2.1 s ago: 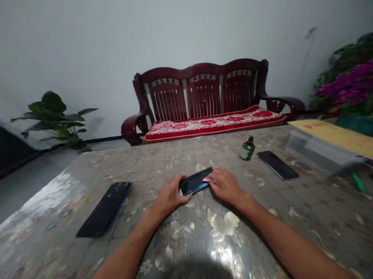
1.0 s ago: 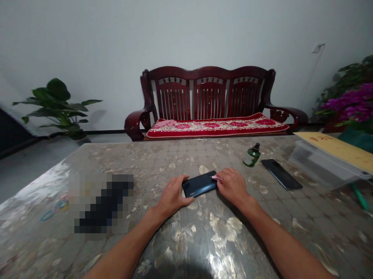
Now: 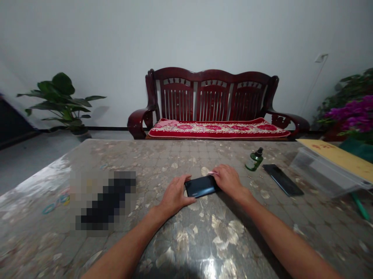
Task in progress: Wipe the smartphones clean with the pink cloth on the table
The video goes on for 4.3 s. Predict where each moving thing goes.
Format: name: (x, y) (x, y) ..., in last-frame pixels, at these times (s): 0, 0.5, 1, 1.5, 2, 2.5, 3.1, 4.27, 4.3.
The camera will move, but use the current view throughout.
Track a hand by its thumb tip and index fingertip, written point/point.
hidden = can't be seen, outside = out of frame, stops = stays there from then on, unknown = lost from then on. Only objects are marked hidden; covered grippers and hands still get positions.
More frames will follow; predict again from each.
pink cloth: (214, 173) (197, 178) (189, 180) (194, 191) (212, 188) (220, 182) (211, 190) (218, 180) (217, 181)
left hand: (193, 200)/(192, 177) (194, 200)/(190, 173) (193, 200)/(187, 171) (194, 201)/(187, 171) (193, 200)/(187, 172) (192, 199)/(188, 174) (191, 197)/(189, 176) stops
right hand: (213, 173)/(214, 176) (201, 177)/(200, 180) (192, 179)/(191, 182) (197, 190)/(193, 193) (213, 186)/(210, 190) (223, 181)/(219, 185) (216, 188)/(212, 190) (220, 182)/(216, 182) (221, 181)/(217, 182)

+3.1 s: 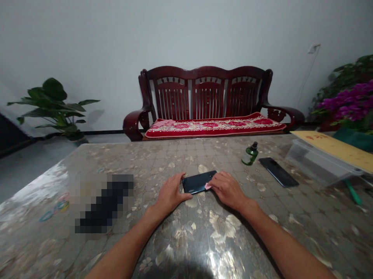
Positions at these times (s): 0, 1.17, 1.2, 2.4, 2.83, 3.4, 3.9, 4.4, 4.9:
pink cloth: (208, 186) (214, 176) (213, 177) (211, 177) (211, 177) (207, 180) (204, 180) (194, 177) (190, 174)
left hand: (189, 195)/(186, 174) (190, 194)/(188, 176) (190, 194)/(187, 175) (190, 195)/(190, 176) (189, 194)/(188, 173) (188, 194)/(185, 170) (188, 195)/(185, 169) stops
right hand: (212, 184)/(209, 186) (217, 178)/(213, 178) (217, 177)/(213, 178) (215, 177)/(210, 178) (216, 177)/(212, 178) (212, 180)/(208, 182) (207, 180)/(204, 182) (196, 177)/(195, 179) (193, 173)/(192, 177)

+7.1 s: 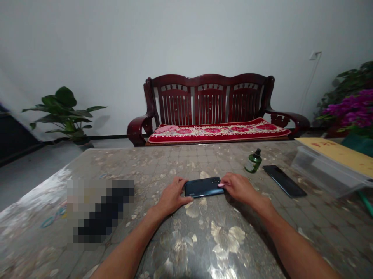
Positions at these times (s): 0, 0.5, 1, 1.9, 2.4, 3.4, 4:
pink cloth: (221, 184) (210, 189) (205, 189) (216, 184) (204, 188) (209, 186) (216, 180)
right hand: (224, 184)/(221, 187) (214, 188)/(209, 192) (210, 188)/(206, 191) (220, 184)/(216, 186) (210, 189)/(206, 190) (212, 184)/(210, 187) (218, 179)/(215, 182)

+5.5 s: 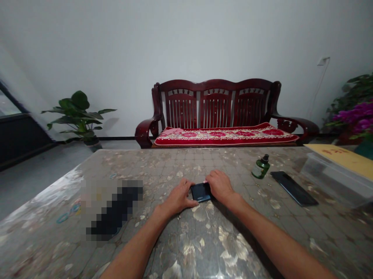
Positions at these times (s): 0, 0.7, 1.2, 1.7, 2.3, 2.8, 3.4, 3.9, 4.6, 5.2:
dark blue smartphone: (205, 191) (203, 192) (210, 190) (214, 189) (213, 186) (213, 184) (210, 176) (204, 180) (203, 177) (206, 186)
pink cloth: (206, 181) (205, 189) (226, 181) (229, 180) (229, 177) (230, 175) (237, 173) (237, 173) (236, 174) (229, 177)
left hand: (195, 203)/(196, 188) (195, 204)/(195, 189) (196, 205)/(195, 188) (201, 201)/(207, 189) (204, 197)/(207, 183) (205, 193)/(207, 185) (202, 176)/(199, 181) (200, 171)/(192, 181) (195, 190)/(195, 170) (195, 199)/(196, 175)
right hand: (209, 181)/(208, 183) (209, 187)/(205, 191) (224, 176)/(222, 177) (228, 173)/(226, 178) (228, 173)/(227, 173) (230, 171)/(229, 170) (235, 168)/(237, 168) (235, 169)/(237, 168) (235, 170)/(236, 169) (226, 173)/(224, 174)

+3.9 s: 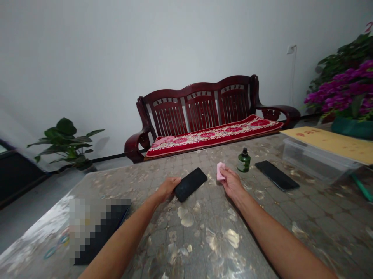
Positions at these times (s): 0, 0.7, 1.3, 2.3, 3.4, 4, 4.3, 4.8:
dark blue smartphone: (191, 184) (192, 182) (194, 190) (185, 183) (189, 193) (188, 194) stops
pink cloth: (221, 171) (220, 173) (213, 177) (199, 167) (201, 179) (197, 184) (193, 190) (193, 189)
left hand: (184, 177)/(179, 188) (185, 197)/(183, 176) (184, 206)/(183, 181) (178, 194)/(181, 182) (183, 207)/(182, 189) (184, 208)/(182, 191) (184, 208)/(183, 193) (186, 210)/(184, 194)
right hand: (218, 168)/(221, 167) (218, 169)/(220, 168) (209, 174)/(209, 175) (194, 166)/(200, 170) (197, 179)/(199, 182) (198, 185)/(198, 187) (196, 188)/(195, 191) (196, 187)/(195, 191)

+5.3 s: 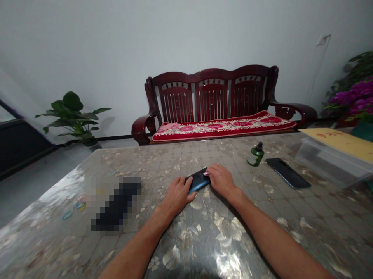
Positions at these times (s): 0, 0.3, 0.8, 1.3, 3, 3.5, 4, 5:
dark blue smartphone: (198, 181) (199, 179) (196, 175) (194, 172) (192, 163) (188, 163) (202, 167) (289, 175)
pink cloth: (206, 173) (212, 167) (216, 165) (217, 164) hidden hidden (206, 184) (206, 184)
left hand: (194, 192)/(193, 180) (192, 188)/(192, 178) (188, 181)/(189, 174) (187, 181)/(187, 172) (185, 177)/(188, 171) (184, 177)/(188, 173) unknown
right hand: (209, 173)/(207, 176) (212, 167)/(210, 169) (214, 165)/(211, 166) (214, 164)/(212, 165) (183, 169)/(203, 150) (178, 174)/(197, 154) (195, 175)/(209, 150) (281, 174)/(287, 159)

